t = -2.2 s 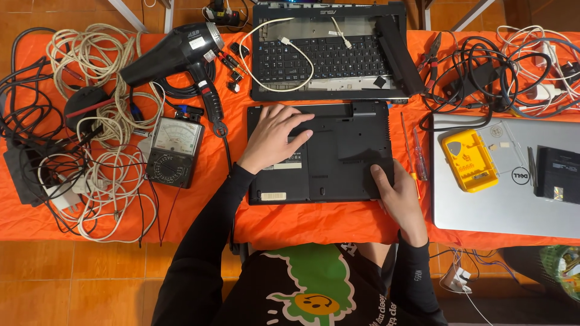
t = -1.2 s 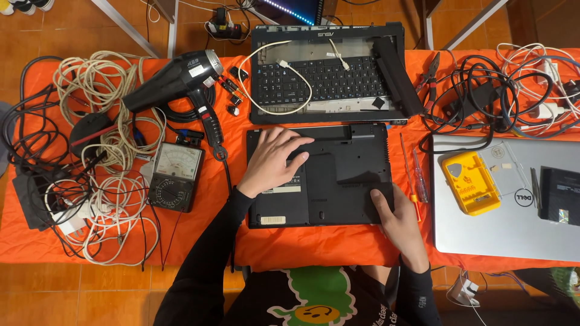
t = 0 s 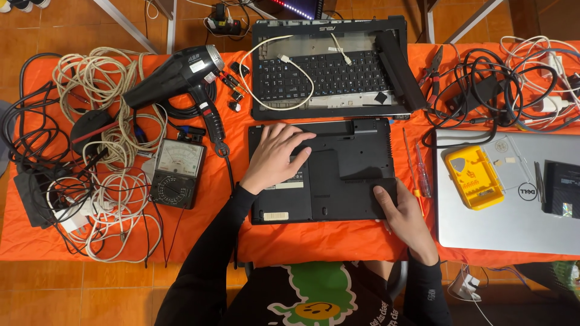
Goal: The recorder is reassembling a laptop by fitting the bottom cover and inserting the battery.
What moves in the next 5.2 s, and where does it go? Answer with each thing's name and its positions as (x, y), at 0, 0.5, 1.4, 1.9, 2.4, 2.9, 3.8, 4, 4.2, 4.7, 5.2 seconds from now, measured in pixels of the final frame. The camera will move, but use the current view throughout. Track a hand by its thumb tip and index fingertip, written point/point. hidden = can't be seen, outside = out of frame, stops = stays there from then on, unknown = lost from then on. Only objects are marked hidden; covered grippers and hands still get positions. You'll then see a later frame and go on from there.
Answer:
left hand: (308, 151)/(312, 137) (300, 150)/(310, 139) (328, 163)/(306, 137) (333, 168)/(311, 137) (332, 169)/(313, 137) (332, 175)/(317, 137) (328, 228)/(336, 167) (327, 231)/(338, 171) (328, 230)/(339, 171) (330, 232)/(342, 174) (330, 232)/(341, 190)
right hand: (376, 187)/(373, 187) (374, 187)/(374, 182) (371, 188)/(370, 184) (368, 189)/(370, 187) (368, 189)/(370, 187) (368, 189)/(373, 185) (371, 197)/(392, 194) (371, 198)/(393, 192) (368, 200)/(394, 187) (368, 206)/(391, 186) (368, 204)/(394, 182)

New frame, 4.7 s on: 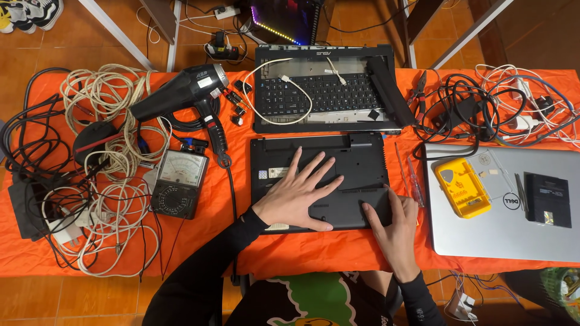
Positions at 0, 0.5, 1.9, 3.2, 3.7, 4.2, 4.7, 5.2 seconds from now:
left hand: (330, 233)/(340, 177) (330, 232)/(339, 192) (335, 233)/(338, 190) (333, 235)/(343, 190) (336, 235)/(345, 192) (336, 236)/(349, 189) (351, 237)/(349, 189) (358, 236)/(350, 190)
right hand: (365, 207)/(386, 188) (365, 206)/(389, 184) (358, 219)/(388, 183) (351, 225)/(388, 183) (354, 224)/(390, 185) (357, 220)/(389, 184) (358, 222)/(388, 183) (363, 219)/(387, 184)

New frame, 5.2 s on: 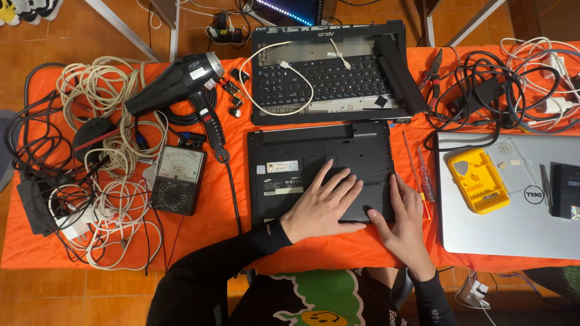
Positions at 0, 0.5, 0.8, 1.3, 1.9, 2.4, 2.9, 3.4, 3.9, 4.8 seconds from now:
left hand: (362, 229)/(354, 182) (361, 229)/(355, 179) (361, 229)/(354, 176) (362, 231)/(356, 179) (361, 231)/(357, 180) (364, 231)/(358, 182) (368, 235)/(361, 192) (362, 229)/(367, 198) (361, 228)/(370, 197) (360, 230)/(362, 197)
right hand: (367, 212)/(394, 176) (373, 215)/(392, 177) (377, 216)/(390, 179) (377, 218)/(390, 179) (375, 215)/(392, 178) (377, 215)/(396, 176) (385, 215)/(397, 182) (380, 217)/(398, 188) (379, 218)/(395, 192) (370, 219)/(379, 189)

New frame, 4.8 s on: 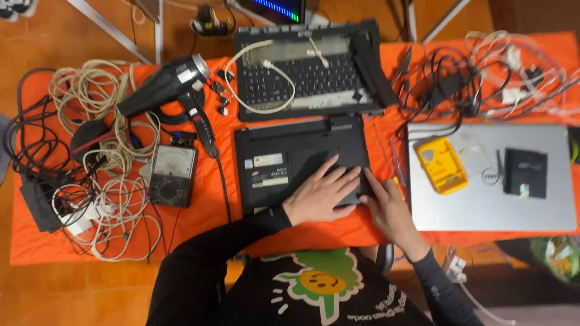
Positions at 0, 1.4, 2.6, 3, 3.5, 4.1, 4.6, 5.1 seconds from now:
long black laptop battery: (374, 72) (374, 72) (374, 72) (374, 72) (379, 68) (370, 61) (295, 118) (289, 139)
left hand: (353, 208)/(355, 177) (264, 170)/(246, 147) (249, 166)/(238, 145) (265, 178)/(245, 155) (269, 124)/(247, 98) (259, 120)/(245, 98) (241, 115)/(239, 91) (259, 121)/(263, 110)
right hand: (362, 198)/(370, 170) (310, 202)/(316, 165) (338, 161)/(338, 140) (340, 176)/(349, 142) (371, 89)/(399, 65) (366, 77)/(388, 66) (310, 132)/(316, 103) (303, 145)/(302, 117)

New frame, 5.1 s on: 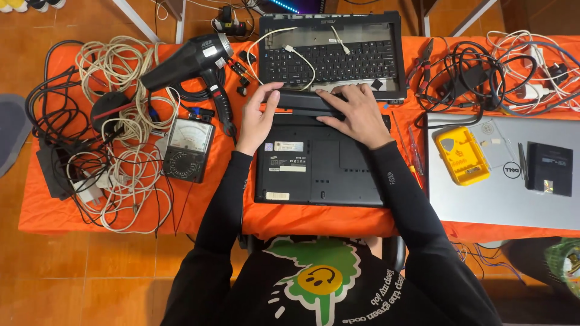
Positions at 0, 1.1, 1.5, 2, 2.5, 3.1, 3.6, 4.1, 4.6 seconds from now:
long black laptop battery: (308, 102) (314, 114) (315, 112) (292, 91) (309, 106) (311, 114) (310, 119) (309, 122) (312, 129)
left hand: (277, 94)/(281, 85) (288, 111)/(293, 104) (281, 107)/(286, 101) (252, 97)/(258, 88) (273, 101)/(278, 94) (278, 110)/(280, 105) (280, 114)/(279, 112) (276, 109)/(277, 115) (274, 101)/(280, 121)
right hand: (319, 121)/(319, 92) (326, 131)/(328, 100) (349, 105)/(345, 92) (398, 89)/(382, 98) (345, 107)/(349, 87) (341, 119)/(344, 103) (342, 123)/(345, 108) (344, 119)/(345, 111) (347, 113)/(345, 117)

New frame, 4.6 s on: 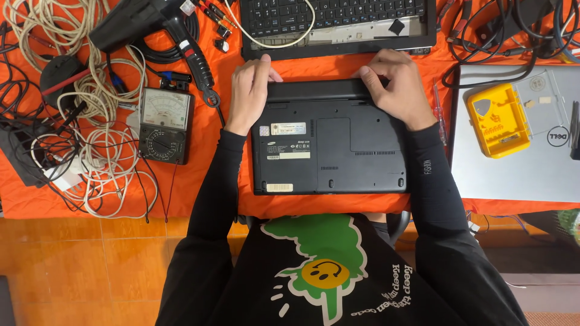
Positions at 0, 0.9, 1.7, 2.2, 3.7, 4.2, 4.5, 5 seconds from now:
long black laptop battery: (315, 91) (315, 91) (326, 81) (323, 77) (324, 80) (320, 84) (316, 82) (316, 82)
black Samsung laptop: (328, 139) (328, 139) (333, 133) (333, 130) (333, 132) (331, 136) (326, 132) (328, 126)
left hand: (265, 56)/(274, 81) (268, 62)/(275, 79) (278, 93)/(281, 63) (270, 74)/(274, 60) (278, 83)/(279, 66) (265, 83)/(280, 76) (259, 96)/(256, 76) (243, 137)/(237, 105)
right hand: (361, 71)/(357, 74) (364, 72)/(362, 75) (402, 69)/(394, 55) (387, 75)/(384, 60) (372, 86)/(379, 65) (376, 85)/(381, 69) (393, 90)/(394, 72) (406, 109)/(407, 83)

